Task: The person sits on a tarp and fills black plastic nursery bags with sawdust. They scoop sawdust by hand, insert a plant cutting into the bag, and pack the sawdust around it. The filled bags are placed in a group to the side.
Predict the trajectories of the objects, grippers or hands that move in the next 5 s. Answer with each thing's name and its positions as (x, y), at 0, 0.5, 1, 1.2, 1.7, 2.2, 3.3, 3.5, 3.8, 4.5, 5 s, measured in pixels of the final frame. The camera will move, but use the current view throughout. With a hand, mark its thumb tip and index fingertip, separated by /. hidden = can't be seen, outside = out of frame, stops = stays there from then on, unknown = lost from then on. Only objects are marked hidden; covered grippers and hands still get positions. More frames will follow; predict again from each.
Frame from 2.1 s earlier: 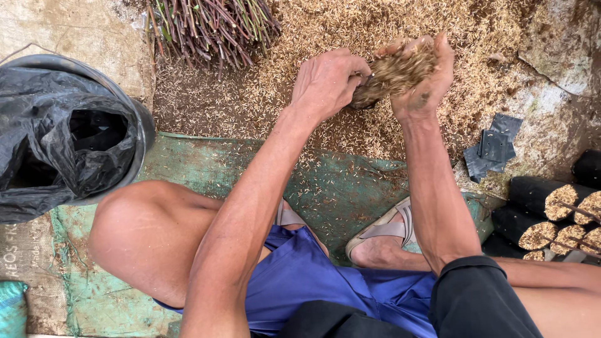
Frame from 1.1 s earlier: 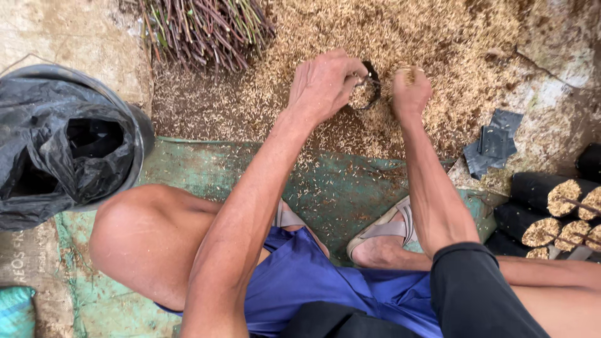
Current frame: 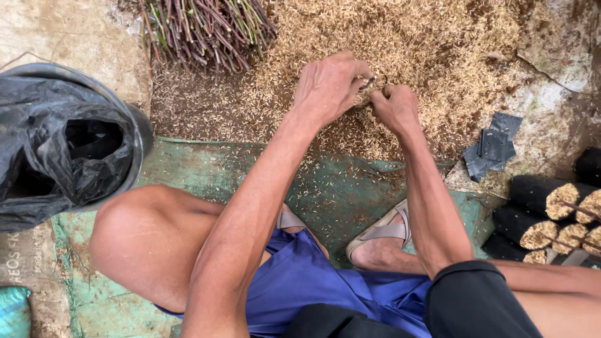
black nursery bag with sawdust and a cutting: (368, 91) (367, 91) (367, 90) (367, 91) (368, 90) (363, 91) (353, 89) stops
left hand: (360, 82)/(367, 78) (355, 79)/(362, 74) (357, 79)/(365, 74) (357, 78)/(365, 74) (357, 78)/(366, 73) (358, 76)/(366, 72) (342, 87)/(337, 62) (339, 72)/(337, 66) (336, 67)/(336, 67) (349, 94)/(352, 85) (347, 114)/(347, 110)
right hand: (373, 98)/(377, 110) (377, 61)/(389, 33) (398, 73)/(394, 61) (413, 52)/(405, 56) (394, 75)/(401, 63) (451, 64)/(431, 64) (374, 84)/(362, 67) (375, 76)/(359, 70) (373, 68)/(367, 85) (367, 96)/(371, 84) (374, 115)/(363, 106)

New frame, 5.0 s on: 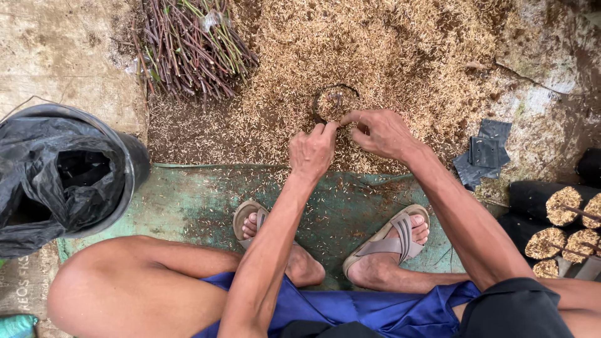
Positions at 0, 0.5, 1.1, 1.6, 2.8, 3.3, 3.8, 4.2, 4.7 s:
left hand: (330, 131)/(331, 128) (325, 123)/(324, 116) (319, 119)/(320, 105) (321, 108)/(327, 92) (333, 124)/(303, 101) (333, 92)/(327, 84) (351, 86)/(351, 87) (333, 90)/(333, 82) (319, 96)/(319, 94)
right hand: (357, 131)/(346, 123) (362, 119)/(353, 108) (360, 116)/(353, 102) (357, 101)/(342, 88) (367, 123)/(350, 116) (359, 116)/(356, 97) (354, 119)/(357, 99) (363, 107)/(358, 99) (362, 107)/(360, 99)

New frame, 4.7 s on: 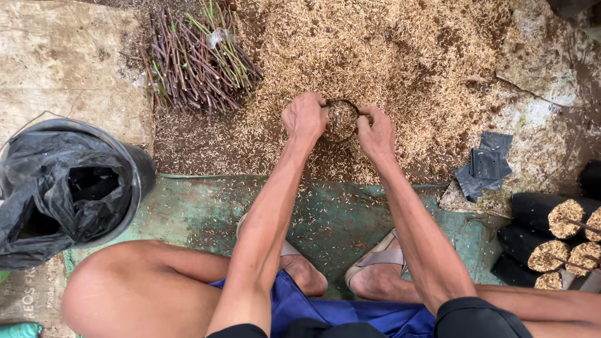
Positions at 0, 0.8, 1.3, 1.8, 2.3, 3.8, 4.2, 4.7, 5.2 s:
left hand: (322, 109)/(322, 107) (326, 131)/(320, 149) (327, 133)/(335, 121) (327, 133)/(335, 124) (323, 112)/(333, 103) (323, 128)/(327, 119) (324, 130)/(311, 126) (324, 131)/(333, 144) (325, 129)/(324, 121)
right hand: (364, 120)/(362, 112) (349, 148)/(339, 140) (354, 89)/(354, 67) (368, 106)/(361, 94) (395, 73)/(377, 81) (364, 125)/(351, 117) (366, 131)/(355, 126) (356, 147)/(342, 137) (354, 127)/(356, 122)

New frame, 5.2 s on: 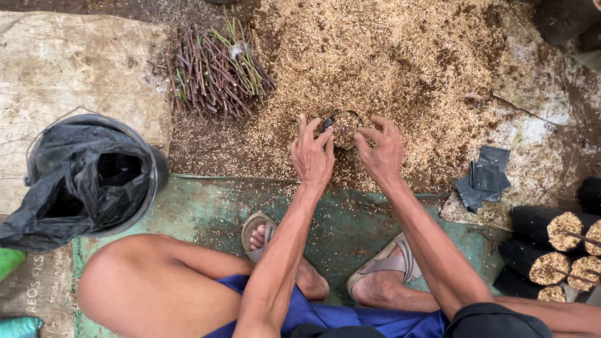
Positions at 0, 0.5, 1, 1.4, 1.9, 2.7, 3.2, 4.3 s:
black nursery bag with sawdust and a cutting: (344, 131) (344, 131) (344, 131) (344, 132) (342, 131) (341, 131) (344, 132) (517, 175)
left hand: (331, 137)/(331, 130) (329, 132)/(339, 128) (328, 127)/(319, 137) (323, 128)/(318, 135) (326, 128)/(327, 114) (344, 158)/(336, 132) (328, 132)/(316, 124) (465, 139)/(490, 144)
right hand: (359, 137)/(361, 133) (351, 134)/(350, 128) (362, 130)/(364, 132) (370, 132)/(370, 132) (372, 120)/(363, 111) (357, 157)/(349, 135) (363, 130)/(363, 131) outside/(572, 188)

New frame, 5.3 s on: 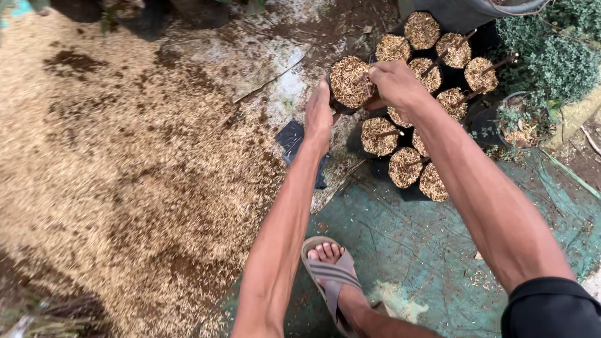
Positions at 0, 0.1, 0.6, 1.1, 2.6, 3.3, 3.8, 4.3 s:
black nursery bag with sawdust and a cutting: (351, 84) (357, 86) (370, 87) (373, 87) (361, 89) stops
empty black plastic nursery bag: (292, 139) (292, 139) (292, 139) (292, 139) (266, 160) outside outside (54, 313)
left hand: (324, 79)/(325, 73) (339, 71)/(332, 71) (372, 71)/(354, 66) (375, 77)/(358, 67) outside/(89, 336) outside outside/(12, 337) outside/(33, 324)
right hand: (373, 73)/(368, 75) (378, 78)/(378, 87) (389, 84)/(386, 89) (387, 99)/(391, 101) (276, 157)/(273, 161) outside/(49, 324) (36, 319)/(54, 306) (57, 305)/(73, 294)

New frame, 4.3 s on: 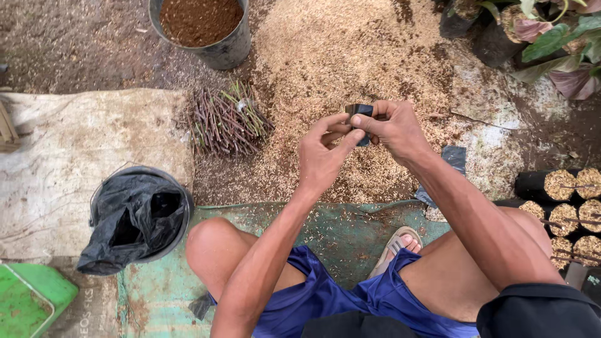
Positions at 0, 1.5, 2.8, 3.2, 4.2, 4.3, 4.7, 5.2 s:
empty black plastic nursery bag: (359, 122) (342, 125) (337, 115) (338, 121) (348, 105) (344, 100) (352, 101) (361, 109)
left hand: (355, 135)/(344, 117) (339, 131)/(344, 124) (308, 122)/(303, 107) (325, 117)/(318, 96) (331, 126)/(325, 104) (332, 126)/(326, 104) (331, 132)/(330, 111) (332, 128)/(319, 102)
right hand: (357, 120)/(361, 123) (344, 124)/(343, 126) (362, 106)/(368, 97) (353, 120)/(355, 101) (338, 126)/(335, 124) (337, 120)/(333, 114) (359, 94)/(351, 89) (352, 100)/(350, 97)

